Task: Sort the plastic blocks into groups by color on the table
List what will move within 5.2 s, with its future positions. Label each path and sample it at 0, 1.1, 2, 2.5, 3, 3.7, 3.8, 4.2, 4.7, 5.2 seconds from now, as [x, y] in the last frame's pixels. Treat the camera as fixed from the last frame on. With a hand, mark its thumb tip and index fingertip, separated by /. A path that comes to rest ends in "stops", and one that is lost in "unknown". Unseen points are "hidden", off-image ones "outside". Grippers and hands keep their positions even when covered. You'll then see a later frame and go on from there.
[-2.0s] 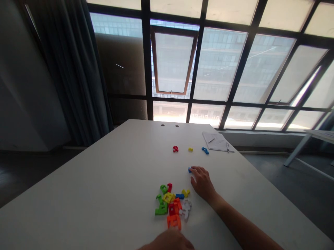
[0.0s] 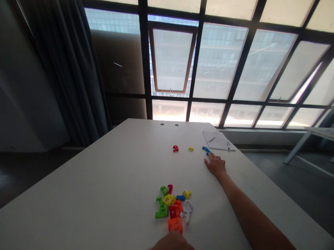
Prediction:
yellow plastic block: [187, 194] [186, 194] [189, 172] [190, 164] [191, 151] stops
blue straight plastic block: [181, 198] [181, 198] [181, 198] [181, 198] [181, 198] [181, 198] [181, 198] [181, 198] [179, 197] [194, 171]
right hand: [205, 158]/[208, 153] [195, 199]/[188, 197] [194, 185]/[187, 177] [190, 176]/[189, 165] [187, 161]/[189, 153] [191, 167]/[190, 163] [192, 172]/[190, 166] [193, 196]/[187, 189] [188, 207]/[179, 201] [195, 184]/[193, 174]

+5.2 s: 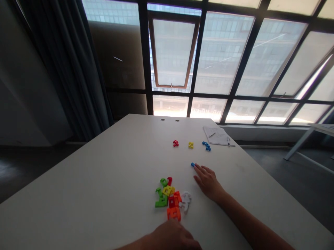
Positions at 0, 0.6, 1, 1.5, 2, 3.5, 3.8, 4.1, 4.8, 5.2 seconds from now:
blue straight plastic block: [193, 165] [194, 163] [210, 155] [214, 151] stops
small green plastic block: [164, 182] [164, 182] [164, 182] [164, 182] [164, 182] [164, 182] [162, 180] [167, 174] [182, 166] [182, 166]
red hooked plastic block: [170, 181] [170, 181] [170, 181] [170, 181] [170, 181] hidden hidden [176, 179] stops
left hand: outside outside outside outside outside/[190, 249] outside outside/[190, 249] outside/[188, 249] outside outside
right hand: [194, 177]/[192, 168] [195, 177]/[194, 166] [208, 163]/[210, 158] [209, 156]/[211, 150] [175, 194]/[167, 181] [170, 194]/[164, 183] [163, 197]/[159, 185] [169, 179]/[167, 177] [186, 169]/[182, 169] [188, 168]/[182, 166]

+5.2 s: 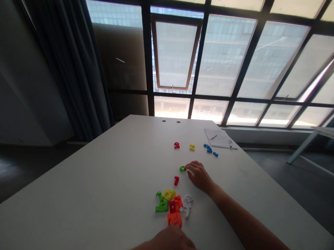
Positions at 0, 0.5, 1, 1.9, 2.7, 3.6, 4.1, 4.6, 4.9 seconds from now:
small green plastic block: [183, 169] [180, 166] [177, 164] stops
red hooked plastic block: [176, 181] [176, 181] [176, 181] [177, 181] [188, 167] [190, 166] [186, 158] [180, 152] [179, 150]
right hand: [189, 171]/[183, 169] [188, 172]/[182, 167] [183, 174]/[177, 170] [182, 182]/[175, 185] [190, 170]/[186, 163] [193, 167]/[191, 158] [189, 158]/[186, 150] [182, 152]/[183, 143] [182, 151]/[183, 146]

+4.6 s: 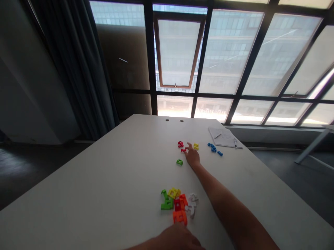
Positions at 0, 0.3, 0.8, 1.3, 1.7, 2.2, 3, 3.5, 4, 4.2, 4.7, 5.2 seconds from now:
yellow plastic block: [178, 192] [178, 192] [178, 192] [178, 192] [176, 189] [183, 173] [201, 161] [198, 155] [199, 148] stops
right hand: [186, 151]/[187, 142] [185, 150]/[187, 145] [186, 159]/[182, 157] [184, 192]/[178, 191] [182, 189]/[179, 187] [186, 177]/[184, 174] [206, 161]/[203, 160] [200, 160]/[198, 154] [198, 155]/[198, 148] [199, 155]/[198, 150] [199, 197]/[192, 194] [197, 200]/[196, 200]

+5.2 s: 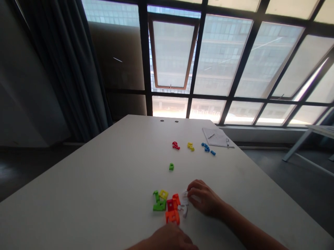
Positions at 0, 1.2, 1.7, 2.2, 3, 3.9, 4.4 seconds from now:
white rounded plastic block: [186, 195] [202, 171] [202, 171] [216, 165] stops
white plastic block: [184, 203] [184, 203] [184, 203] [184, 203] [184, 201] [187, 196] [200, 174]
right hand: [190, 199]/[188, 200] [205, 172]/[204, 163] [205, 173]/[204, 162] [218, 166]/[219, 158] [190, 198]/[185, 198] [189, 199]/[187, 196] [202, 177]/[198, 170]

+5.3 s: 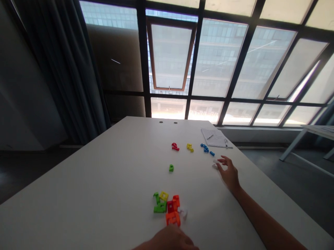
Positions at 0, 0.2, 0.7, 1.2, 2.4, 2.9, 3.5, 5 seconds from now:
white plastic block: [183, 212] [183, 212] [183, 212] [183, 212] [187, 193] [194, 176] [206, 171] [209, 168]
right hand: [217, 163]/[221, 157] [216, 166]/[217, 159] [214, 169]/[212, 162] [206, 177]/[202, 171] [190, 199]/[189, 196] [196, 180]/[197, 179] [209, 171]/[209, 170] [186, 199]/[184, 201]

